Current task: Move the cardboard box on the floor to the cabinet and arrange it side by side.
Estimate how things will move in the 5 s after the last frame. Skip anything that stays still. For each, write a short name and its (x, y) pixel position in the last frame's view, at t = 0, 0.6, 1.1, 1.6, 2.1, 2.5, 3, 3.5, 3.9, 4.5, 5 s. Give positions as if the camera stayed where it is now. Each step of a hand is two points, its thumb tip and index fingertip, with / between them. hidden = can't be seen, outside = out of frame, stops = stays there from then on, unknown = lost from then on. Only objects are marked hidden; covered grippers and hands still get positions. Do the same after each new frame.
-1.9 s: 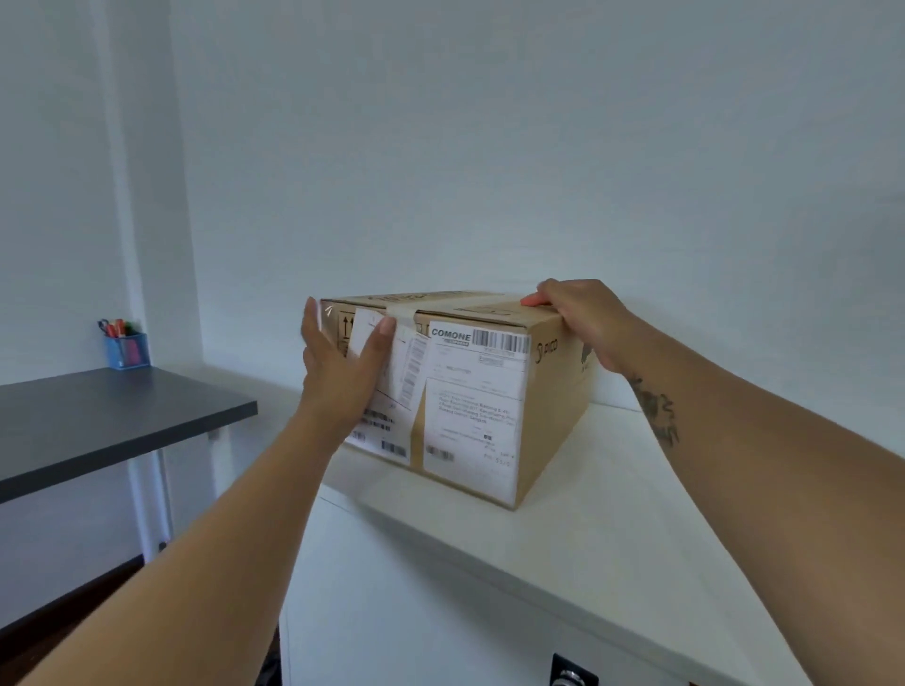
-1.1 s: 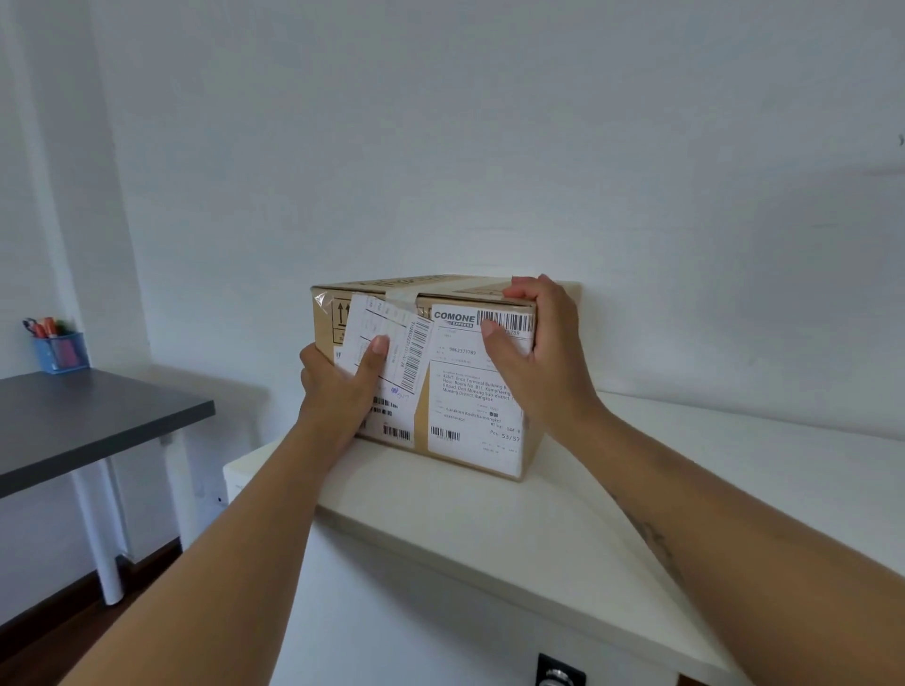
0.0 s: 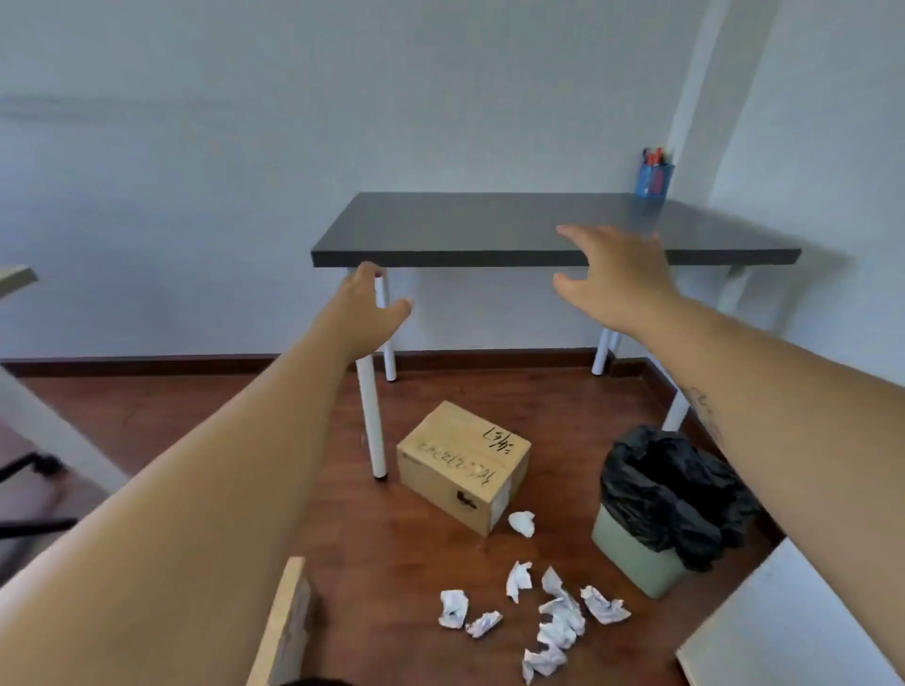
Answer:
plain PICO cardboard box: (283, 625) (283, 625) (283, 625) (172, 613) (182, 608) (159, 521) (276, 369) outside hidden hidden hidden
left hand: (410, 299)/(380, 273) (155, 474)/(124, 454) (115, 592)/(81, 588) (148, 632)/(121, 633) (153, 625)/(116, 645) (147, 521)/(125, 532) (241, 277)/(196, 296) (744, 86)/(586, 159) unknown
right hand: (554, 275)/(561, 229) (323, 423)/(333, 382) (232, 546)/(258, 511) (251, 598)/(279, 586) (251, 597)/(277, 590) (265, 501)/(293, 484) (417, 290)/(468, 284) outside unknown

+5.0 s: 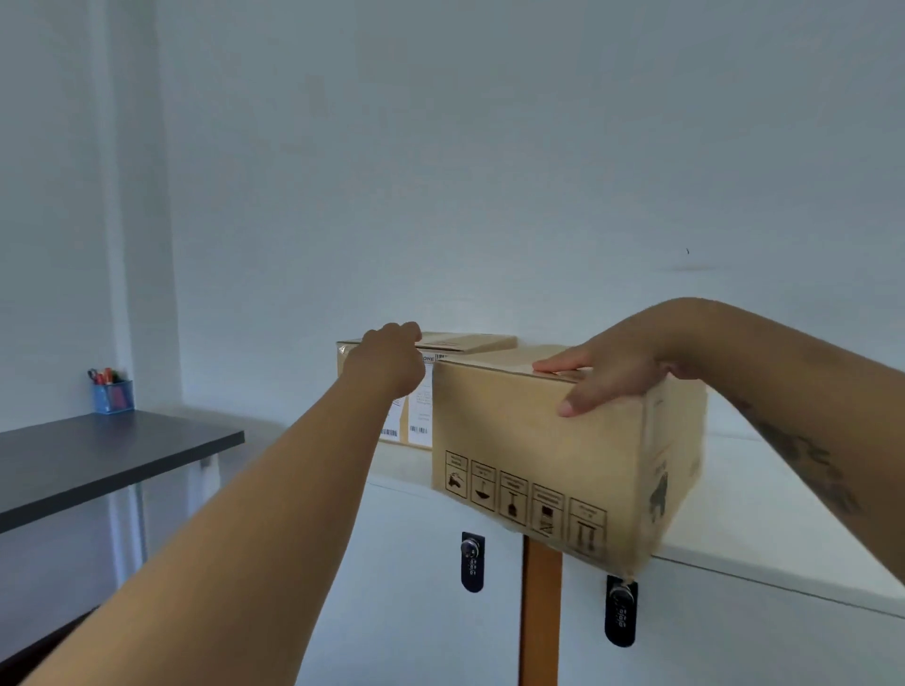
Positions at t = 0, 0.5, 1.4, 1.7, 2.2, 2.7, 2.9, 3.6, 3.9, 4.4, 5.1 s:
cardboard box with COMONE shipping labels: (417, 385) (412, 384) (399, 396) stops
plain PICO cardboard box: (566, 453) (568, 414) (517, 412) stops
cardboard box with handwritten numbers: outside outside outside outside outside outside outside outside outside outside (40, 647)
left hand: (410, 349)/(416, 336) (446, 357)/(443, 341) (396, 335)/(390, 316) (274, 363)/(264, 338) (90, 478)/(74, 446) outside outside outside outside outside outside
right hand: (561, 409)/(538, 366) (554, 404)/(565, 350) (528, 371)/(547, 314) (428, 387)/(436, 333) (249, 469)/(255, 417) outside/(16, 642) outside outside outside outside (134, 567)/(154, 571)

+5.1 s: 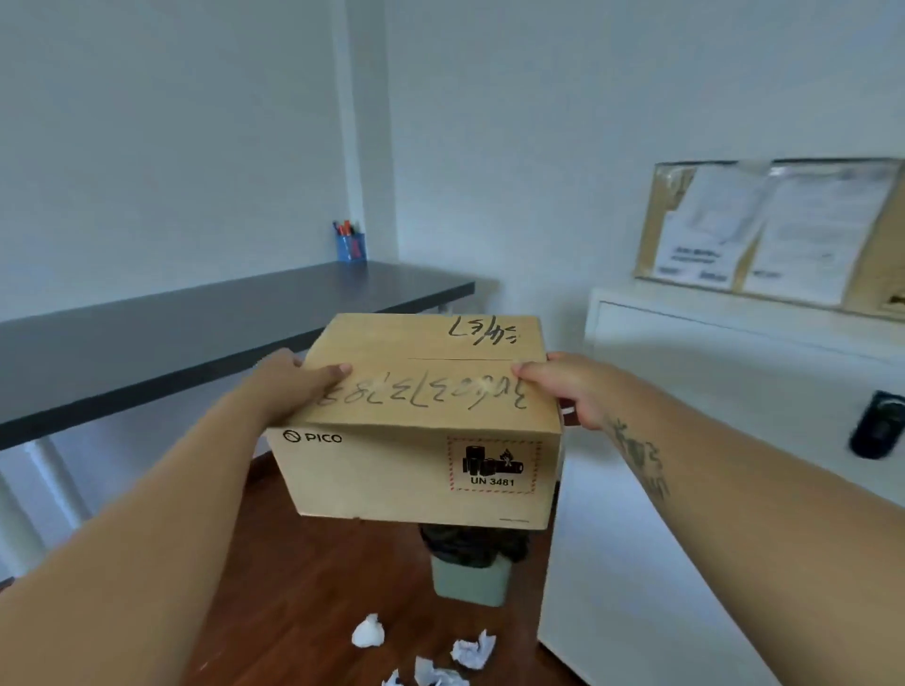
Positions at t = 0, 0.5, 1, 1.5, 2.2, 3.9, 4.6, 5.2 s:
cardboard box with COMONE shipping labels: (764, 233) (764, 233) (764, 233) (764, 233) (764, 233) (739, 227) (790, 229) (780, 232)
plain PICO cardboard box: (884, 255) (884, 255) (884, 255) (884, 255) (884, 255) (884, 255) outside outside
cardboard box with handwritten numbers: (421, 420) (746, 223) outside outside outside outside outside outside
left hand: (353, 364)/(311, 388) (618, 94)/(521, 161) outside outside outside (802, 153)/(696, 166) (872, 165)/(751, 167) (870, 159)/(772, 163)
right hand: (508, 369)/(515, 377) outside unknown

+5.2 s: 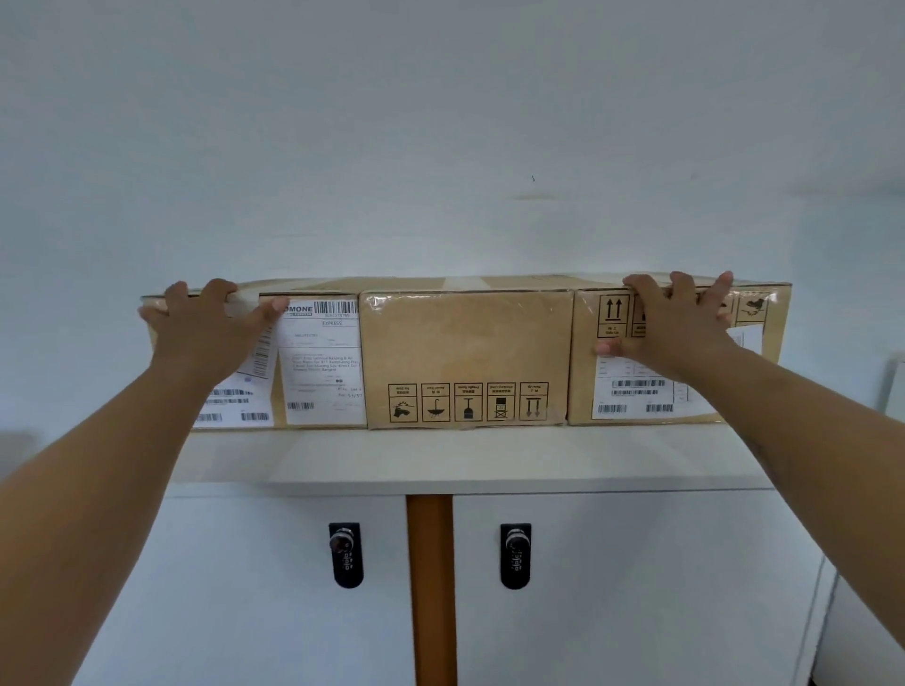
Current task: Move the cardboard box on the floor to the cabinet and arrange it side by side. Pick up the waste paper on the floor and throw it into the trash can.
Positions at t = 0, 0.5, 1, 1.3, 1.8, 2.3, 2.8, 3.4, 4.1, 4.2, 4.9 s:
left hand: (279, 295)/(225, 293) (289, 300)/(228, 290) (298, 322)/(248, 256) (119, 402)/(69, 317) outside outside outside outside outside outside outside
right hand: (593, 345)/(633, 276) (591, 344)/(630, 276) (536, 334)/(564, 247) (335, 374)/(357, 276) outside outside outside outside outside outside outside

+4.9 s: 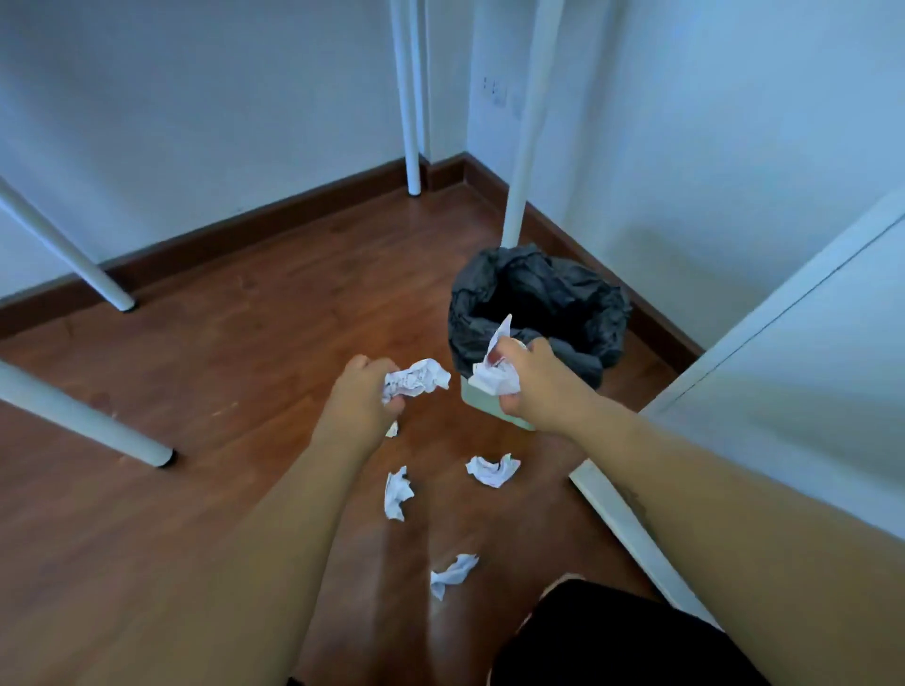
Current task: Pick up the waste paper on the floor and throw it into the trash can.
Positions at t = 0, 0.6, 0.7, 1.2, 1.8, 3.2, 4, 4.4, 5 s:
small crumpled white paper: (416, 379) (506, 293) (505, 289) hidden hidden hidden hidden hidden hidden
large crumpled white paper wad: (496, 364) (557, 294) (552, 298) (568, 303) (526, 322) hidden hidden hidden hidden
crumpled white paper piece: (397, 492) (397, 492) (397, 492) (397, 492) (397, 492) (402, 432) (425, 376) (440, 338) (501, 302)
curved crumpled white paper: (492, 470) (492, 470) (492, 470) (492, 470) (492, 470) (455, 528) (482, 431) (498, 371) (546, 307)
left hand: (394, 402)/(400, 381) (489, 305)/(483, 295) (495, 295)/(488, 285) (509, 297)/(504, 263) (441, 361)/(427, 330) (388, 451)/(399, 425) unknown
right hand: (505, 398)/(496, 363) (559, 312)/(557, 281) (561, 308)/(563, 277) (572, 325)/(579, 297) (526, 318)/(544, 301) (455, 531)/(450, 505) unknown

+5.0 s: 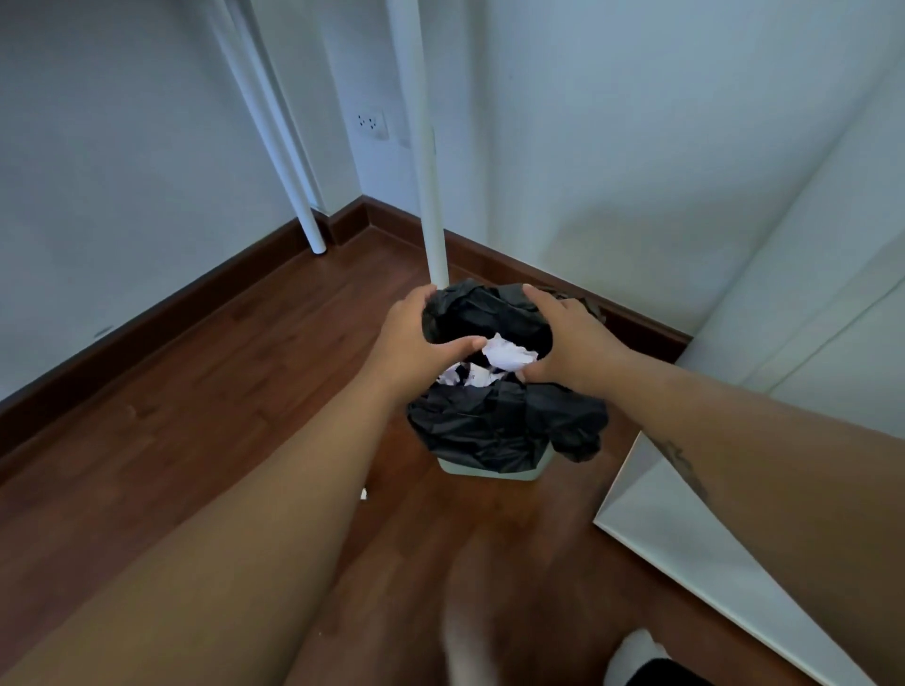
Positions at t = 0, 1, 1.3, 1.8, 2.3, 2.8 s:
round crumpled white paper: (363, 494) (354, 457) (357, 349) hidden hidden hidden
green trash can with black liner: (506, 379) (505, 365) (501, 369) (534, 371) (592, 377) (610, 383)
left hand: (480, 330)/(447, 289) (359, 465)/(352, 456) (372, 359)/(366, 363) (498, 373)/(476, 355) (527, 354)/(519, 373) (521, 370)/(487, 345)
right hand: (515, 375)/(525, 288) (480, 412)/(490, 405) (481, 408)/(485, 396) (586, 413)/(586, 390) (607, 441)/(609, 406) (602, 416)/(603, 377)

